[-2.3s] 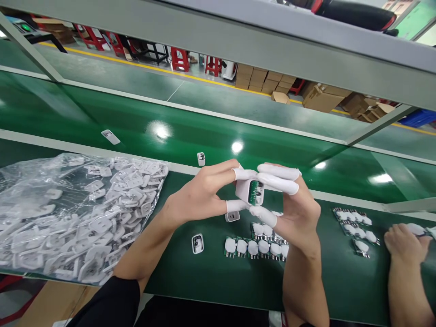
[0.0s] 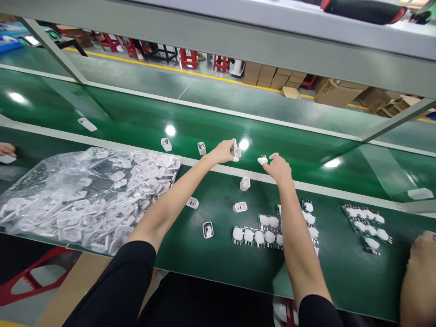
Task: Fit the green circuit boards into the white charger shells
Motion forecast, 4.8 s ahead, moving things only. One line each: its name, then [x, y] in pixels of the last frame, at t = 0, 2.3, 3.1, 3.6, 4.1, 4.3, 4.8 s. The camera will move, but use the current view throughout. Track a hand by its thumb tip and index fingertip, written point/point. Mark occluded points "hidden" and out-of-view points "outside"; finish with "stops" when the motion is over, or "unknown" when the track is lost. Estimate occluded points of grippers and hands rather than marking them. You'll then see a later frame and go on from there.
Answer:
white charger shell: [236, 153] hidden [274, 175] [265, 165] [261, 171] [261, 179] [257, 172]
green circuit board: [263, 161] outside [310, 171] [295, 168] [292, 165] [288, 170] [281, 164]
right hand: [259, 161]/[266, 158] [362, 231]/[369, 186] [290, 181]/[308, 167] [277, 179]/[287, 156] [283, 176]/[293, 154] [276, 173]/[290, 163] [288, 175]/[288, 154]

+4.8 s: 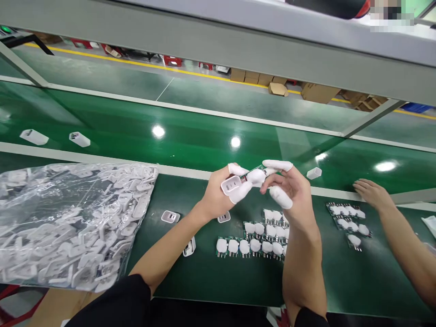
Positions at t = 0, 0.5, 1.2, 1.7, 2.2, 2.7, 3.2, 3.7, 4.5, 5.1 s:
white charger shell: [232, 185] [238, 179] [238, 189] [238, 188] [240, 187] [242, 189] [245, 190] [235, 178] hidden [160, 158]
green circuit board: [256, 177] [277, 186] [248, 193] [248, 193] [246, 190] [245, 189] [247, 191] [233, 172] hidden hidden
left hand: [252, 186]/[246, 181] [248, 192]/[243, 173] [252, 195]/[247, 180] [246, 190]/[248, 179] [242, 191]/[249, 184] [256, 192]/[250, 186] [251, 192]/[251, 188] [241, 181]/[238, 168] [192, 139]/[196, 146] [180, 149]/[173, 140]
right hand: [263, 190]/[264, 164] [267, 197]/[288, 169] [244, 210]/[258, 184] [244, 205]/[254, 184] [242, 202]/[250, 176] [247, 200]/[251, 175] [242, 200]/[246, 170] [265, 188]/[269, 164] [276, 186]/[276, 169] [277, 191]/[276, 176]

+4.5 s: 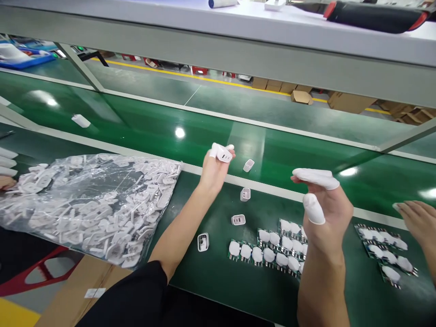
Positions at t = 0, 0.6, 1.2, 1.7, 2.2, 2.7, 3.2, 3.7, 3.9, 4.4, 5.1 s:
white charger shell: [223, 155] [195, 155] [145, 164] stops
white charger shell: [249, 165] [249, 165] [232, 170] [229, 208] [232, 199] [245, 210] [258, 224] [255, 220] [260, 214] [241, 206] [246, 215]
green circuit board: hidden hidden hidden hidden hidden hidden [283, 218] [287, 226] [300, 221] [269, 210] [272, 217]
left hand: [217, 141]/[219, 148] [203, 149]/[197, 141] [224, 166]/[229, 160] [239, 193]/[238, 174] [240, 198]/[240, 178] [245, 203]/[248, 188] [248, 204]/[250, 190] [246, 206]/[249, 194] [252, 208]/[256, 193] [263, 218]/[251, 201] [260, 201]/[269, 211]
right hand: [300, 193]/[302, 176] [301, 198]/[302, 183] [271, 200]/[266, 191] [271, 205]/[270, 198] [281, 228]/[273, 217] [296, 231]/[285, 216] [293, 230]/[289, 220] [291, 227]/[293, 224] [293, 228]/[292, 207] [254, 226]/[281, 194] [278, 236]/[277, 201]

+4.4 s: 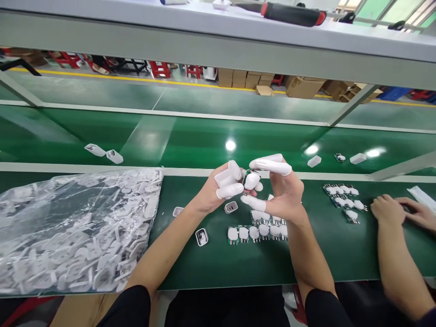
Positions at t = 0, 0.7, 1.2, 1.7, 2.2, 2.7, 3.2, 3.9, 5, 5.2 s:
white charger shell: [227, 179] [234, 190] [229, 179] [226, 188] [222, 176] [228, 173] [228, 176] [232, 181] stops
green circuit board: [253, 182] [256, 186] [257, 177] [252, 172] [251, 180] [269, 173] [258, 184] [245, 188] [242, 185] [242, 185]
left hand: [248, 188]/[237, 181] [243, 175]/[254, 185] [251, 183]/[251, 177] [256, 191]/[240, 182] [248, 190]/[235, 179] [243, 190]/[239, 167] [246, 186]/[232, 168] [254, 197]/[243, 170] [251, 192]/[244, 171] [249, 189]/[244, 172]
right hand: [243, 200]/[258, 164] [263, 199]/[257, 171] [261, 184]/[260, 159] [252, 175]/[264, 156] [252, 195]/[252, 165] [262, 188]/[271, 162] [248, 203]/[262, 171] [238, 205]/[252, 179] [238, 194]/[245, 174] [239, 194]/[242, 173]

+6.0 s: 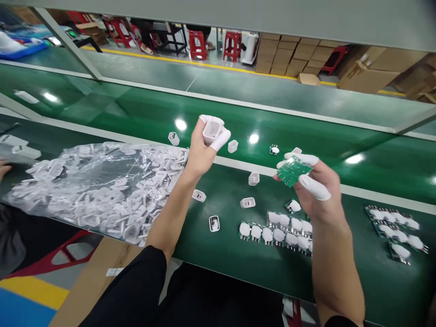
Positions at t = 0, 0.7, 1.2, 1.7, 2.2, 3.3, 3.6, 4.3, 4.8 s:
white charger shell: [213, 132] [211, 143] [203, 136] [194, 130] [194, 136] [201, 139] [208, 135] [218, 162] [211, 170]
green circuit board: [293, 172] [271, 185] [271, 192] stops
white charger shell: [233, 146] [218, 143] [212, 137] [205, 129] [203, 139] [208, 139] [215, 137] [227, 166] [220, 172]
white charger shell: [294, 153] [294, 153] [294, 153] [294, 153] [294, 153] [294, 153] [212, 138] [258, 187] [245, 203]
green circuit board: [274, 150] [274, 150] [274, 150] [227, 137] [196, 127] [226, 156] [266, 149] hidden hidden
left hand: [232, 132]/[220, 127] [218, 151]/[212, 146] [211, 144]/[204, 139] [206, 134]/[197, 132] [200, 144]/[196, 139] [213, 145]/[201, 140] [220, 145]/[210, 137] [229, 173]/[225, 161] [216, 178]/[217, 172]
right hand: [295, 175]/[289, 157] [276, 191]/[270, 186] [272, 191]/[269, 185] [228, 141]/[233, 135] [223, 127]/[222, 122] [263, 131]/[255, 137] [281, 128]/[268, 134] [344, 143]/[322, 122] [321, 147]/[303, 125]

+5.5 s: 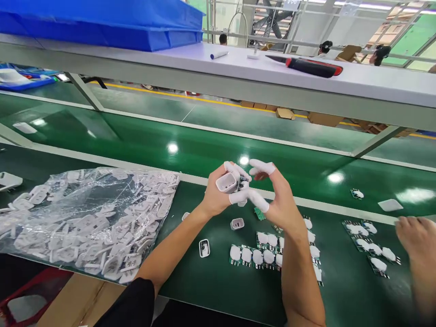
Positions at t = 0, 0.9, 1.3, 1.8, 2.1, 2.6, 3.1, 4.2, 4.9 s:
white charger shell: [226, 183] [234, 188] [233, 188] [233, 188] [235, 188] [234, 184] [234, 181] [213, 165] [218, 167]
green circuit board: [244, 183] [263, 201] [242, 194] [241, 194] [239, 190] [237, 184] [237, 182] hidden hidden
left hand: [256, 197]/[236, 184] [247, 197]/[240, 179] [253, 203]/[243, 180] [252, 200]/[243, 181] [246, 197]/[242, 181] [244, 193]/[240, 179] [241, 192]/[234, 180] [211, 150]/[214, 159] [221, 173]/[219, 168]
right hand: [242, 193]/[248, 165] [335, 166]/[329, 164] [232, 209]/[244, 188] [236, 205]/[246, 184] [232, 198]/[239, 178] [235, 193]/[238, 181] [233, 192]/[233, 180] [261, 178]/[259, 173] [254, 175]/[254, 172]

